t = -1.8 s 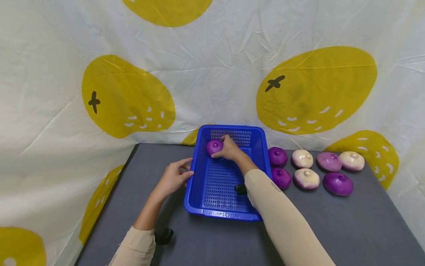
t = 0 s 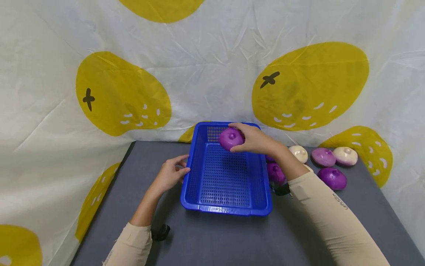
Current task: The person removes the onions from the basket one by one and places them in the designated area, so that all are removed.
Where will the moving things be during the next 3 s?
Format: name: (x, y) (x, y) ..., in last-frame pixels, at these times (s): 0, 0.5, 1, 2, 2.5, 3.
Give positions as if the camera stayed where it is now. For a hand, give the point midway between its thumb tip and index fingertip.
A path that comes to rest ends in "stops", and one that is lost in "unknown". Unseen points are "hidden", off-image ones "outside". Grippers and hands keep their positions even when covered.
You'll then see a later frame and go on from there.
purple onion: (231, 139) (258, 143) (292, 146) (359, 159) (362, 172) hidden
right hand: (234, 138) (262, 141) (298, 145) (366, 157) (373, 172) unknown

